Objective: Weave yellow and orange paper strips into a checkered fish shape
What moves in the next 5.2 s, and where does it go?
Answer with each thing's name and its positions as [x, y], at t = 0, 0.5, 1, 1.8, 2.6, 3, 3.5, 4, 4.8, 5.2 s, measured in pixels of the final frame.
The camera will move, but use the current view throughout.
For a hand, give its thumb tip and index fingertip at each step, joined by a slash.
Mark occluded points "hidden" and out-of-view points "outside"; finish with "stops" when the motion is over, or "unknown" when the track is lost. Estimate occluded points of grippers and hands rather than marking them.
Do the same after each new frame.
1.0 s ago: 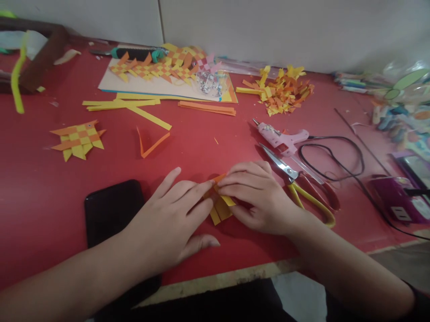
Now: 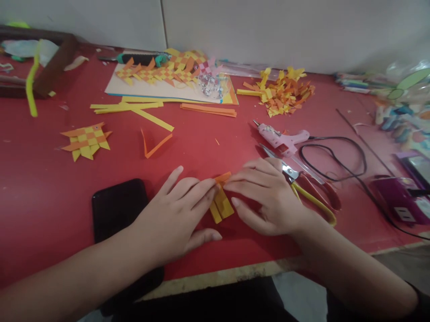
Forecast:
left hand: [222, 233]/[216, 188] [220, 229]/[217, 188] [199, 201]/[207, 190] [209, 212]/[212, 197] [211, 216]/[213, 202] [211, 218]/[214, 199] [211, 218]/[214, 197] [210, 216]/[211, 200] [210, 216]/[212, 195] [211, 217]/[212, 197]
right hand: [234, 200]/[224, 193] [233, 190]/[222, 188] [235, 182]/[229, 184] [221, 207]/[213, 194] [228, 192]/[224, 200] [225, 191]/[218, 192] [224, 194]/[222, 196] [219, 191]/[216, 190] [214, 181]/[218, 186] [216, 174]/[227, 179]

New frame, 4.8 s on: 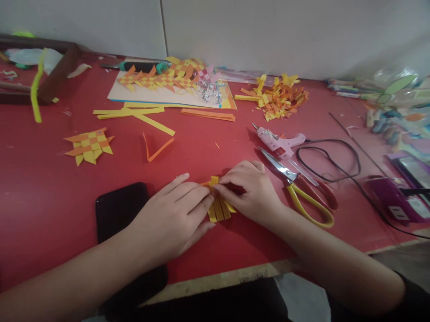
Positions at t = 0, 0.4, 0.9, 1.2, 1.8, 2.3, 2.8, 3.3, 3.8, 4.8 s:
folded orange paper strip: [154, 152] [154, 152] [154, 152] [154, 152] [154, 152] [154, 152] [154, 152] [163, 145] [216, 199] [203, 205]
left hand: [213, 218]/[214, 197] [213, 219]/[214, 199] [215, 219]/[216, 197] [215, 220]/[217, 194] [215, 219]/[215, 193] [215, 220]/[214, 192] [192, 192]/[197, 173] [163, 146]/[159, 152] [205, 195]/[200, 204] [147, 191]/[145, 175]
right hand: [215, 184]/[219, 188] [218, 177]/[228, 181] [223, 196]/[221, 193] [221, 201]/[221, 195] [222, 199]/[220, 195] [220, 206]/[217, 197] [220, 202]/[218, 201] [221, 200]/[217, 197] [230, 204]/[225, 208] [240, 204]/[231, 211]

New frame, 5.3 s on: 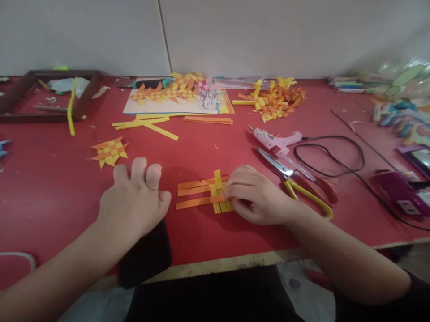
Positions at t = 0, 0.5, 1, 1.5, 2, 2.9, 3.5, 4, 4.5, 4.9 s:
folded orange paper strip: [203, 201] [207, 201] [227, 202] [219, 190] [219, 194] [214, 195] [212, 198] stops
left hand: [158, 187]/[154, 176] [156, 187]/[155, 176] [205, 200]/[214, 194] [206, 203]/[210, 196] [201, 198]/[210, 191] [202, 201]/[210, 195] [202, 200]/[207, 199] [203, 201]/[204, 202] [204, 203]/[212, 198] [204, 203]/[211, 199]
right hand: [234, 195]/[226, 201] [237, 188]/[228, 192] [244, 180]/[232, 187] [225, 178]/[225, 160] [220, 188]/[223, 189] [221, 199]/[217, 196] [220, 201]/[217, 200] [220, 204]/[218, 203] stops

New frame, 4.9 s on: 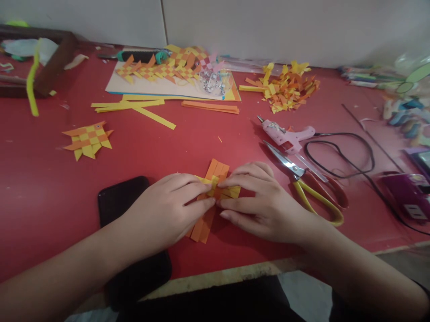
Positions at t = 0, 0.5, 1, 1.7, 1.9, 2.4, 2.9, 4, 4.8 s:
pink hot glue gun: [284, 136] [284, 136] [284, 136] [284, 136] [284, 136] [281, 141] [296, 168] [266, 175] [260, 176]
right hand: [224, 209]/[219, 206] [226, 198]/[219, 196] [227, 198]/[219, 196] [226, 199]/[218, 195] [236, 191]/[225, 179] [305, 144]/[287, 134] [287, 155]/[287, 160] [271, 176]/[273, 180] [271, 175]/[284, 174]

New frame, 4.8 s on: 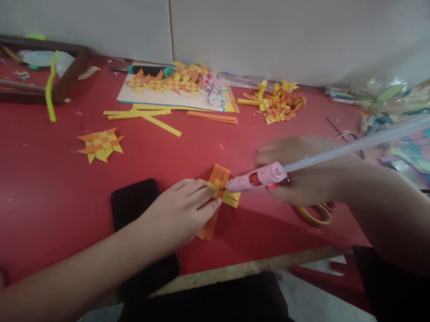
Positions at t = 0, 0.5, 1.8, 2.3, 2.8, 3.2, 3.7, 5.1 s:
pink hot glue gun: [258, 179] [263, 146] stops
left hand: [210, 208]/[219, 202] [207, 207]/[217, 203] [210, 206]/[213, 205] [210, 207]/[219, 202] [210, 206]/[220, 201] [209, 211]/[223, 200] [210, 218]/[232, 203] [209, 190]/[205, 171]
right hand: [268, 178]/[279, 178] [283, 148]/[271, 145] [238, 195]/[232, 198] [240, 198]/[230, 199] [242, 202]/[231, 202] [250, 183]/[240, 181] [254, 181]/[242, 180] [224, 192]/[228, 197]

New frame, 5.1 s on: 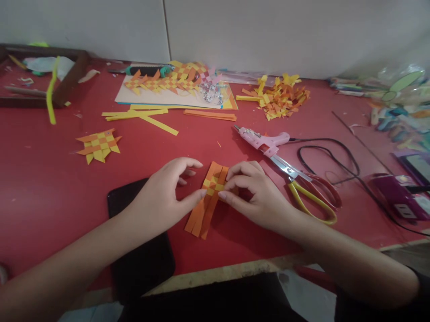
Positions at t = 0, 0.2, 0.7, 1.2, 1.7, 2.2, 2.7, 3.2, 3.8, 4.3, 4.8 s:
yellow and orange paper weave: [213, 187] [213, 187] [210, 189] [213, 190] [221, 179] [222, 179] [218, 192] [219, 198] [219, 206] stops
folded orange paper strip: [214, 201] [214, 201] [210, 204] [216, 204] [227, 187] hidden hidden hidden hidden hidden hidden
left hand: [204, 189]/[201, 169] [205, 191]/[201, 172] [203, 190]/[198, 183] [215, 195]/[203, 164] [213, 190]/[206, 169] [177, 168]/[182, 165] [203, 200]/[209, 184] [212, 213]/[215, 204] [213, 217]/[213, 214] [210, 215]/[212, 213] [211, 215]/[220, 199]
right hand: [221, 191]/[225, 196] [224, 186]/[231, 185] [217, 196]/[231, 196] [221, 203]/[233, 204] [235, 181]/[245, 168] [226, 207]/[218, 188] [226, 209]/[216, 206] [226, 201]/[220, 199] [220, 208]/[215, 197] [216, 199]/[220, 195] [230, 209]/[223, 199]

